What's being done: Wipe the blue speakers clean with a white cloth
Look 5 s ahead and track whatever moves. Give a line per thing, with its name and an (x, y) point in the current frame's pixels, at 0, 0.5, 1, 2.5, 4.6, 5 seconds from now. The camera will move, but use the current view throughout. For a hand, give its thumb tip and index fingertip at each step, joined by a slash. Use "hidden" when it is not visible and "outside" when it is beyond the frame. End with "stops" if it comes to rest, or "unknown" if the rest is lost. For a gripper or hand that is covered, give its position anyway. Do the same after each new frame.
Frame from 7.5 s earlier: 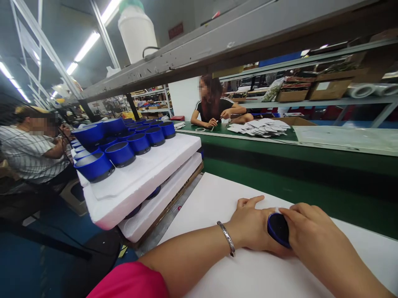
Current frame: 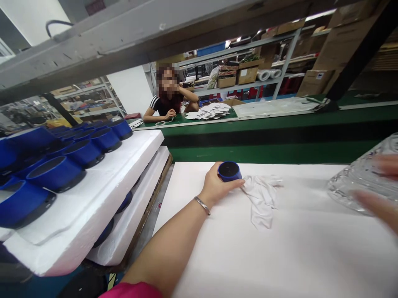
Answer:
blue round speaker: (229, 173) (236, 179) (232, 181) (240, 190) (247, 189) (243, 191)
white cloth: (262, 197) (267, 186) (241, 182) (245, 189) hidden (242, 181)
left hand: (247, 182)/(231, 169) (247, 194)/(236, 175) (243, 195)/(236, 182) (256, 203)/(242, 186) (258, 202)/(243, 183) (255, 201)/(241, 186)

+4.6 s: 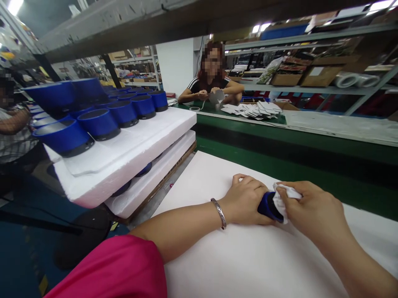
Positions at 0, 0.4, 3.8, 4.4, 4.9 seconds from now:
blue round speaker: (271, 207) (265, 207) (262, 196) stops
left hand: (280, 227)/(269, 199) (277, 223)/(265, 201) (268, 216)/(256, 198) (272, 220)/(261, 199) (271, 220)/(263, 195)

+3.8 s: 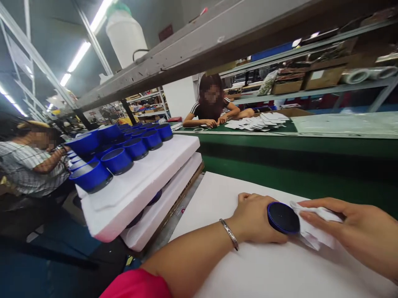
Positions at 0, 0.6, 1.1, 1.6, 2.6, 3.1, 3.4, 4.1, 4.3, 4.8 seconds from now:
blue round speaker: (283, 219) (284, 223) (282, 222) (283, 224) (283, 223) (282, 221) (282, 221) (278, 220) (272, 212) (274, 214)
white cloth: hidden (302, 226) (299, 220) (311, 226) (321, 232) (288, 228) (315, 241) (299, 225) (294, 240) (304, 243)
left hand: (295, 245)/(276, 221) (302, 250)/(283, 223) (300, 251)/(284, 218) (295, 249)/(284, 217) (297, 251)/(284, 218) (282, 242)/(282, 225) (294, 247)/(280, 219) stops

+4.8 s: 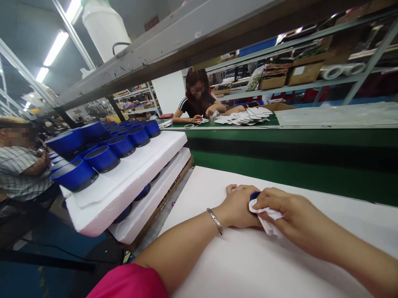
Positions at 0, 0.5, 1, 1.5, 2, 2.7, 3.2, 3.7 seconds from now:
blue round speaker: (256, 199) (259, 202) (261, 195) (269, 195) (268, 197) (264, 198) stops
white cloth: (267, 218) (304, 225) (284, 228) stops
left hand: (270, 228)/(262, 204) (267, 223)/(261, 196) (270, 221)/(258, 179) (260, 188)/(256, 189) (262, 189)/(255, 191) (249, 197)/(250, 194) (253, 190)/(253, 193) (248, 197)/(247, 194)
right hand: (263, 205)/(253, 208) (286, 202)/(283, 208) (255, 202)/(255, 185) (264, 201)/(265, 188) (262, 202)/(263, 192) stops

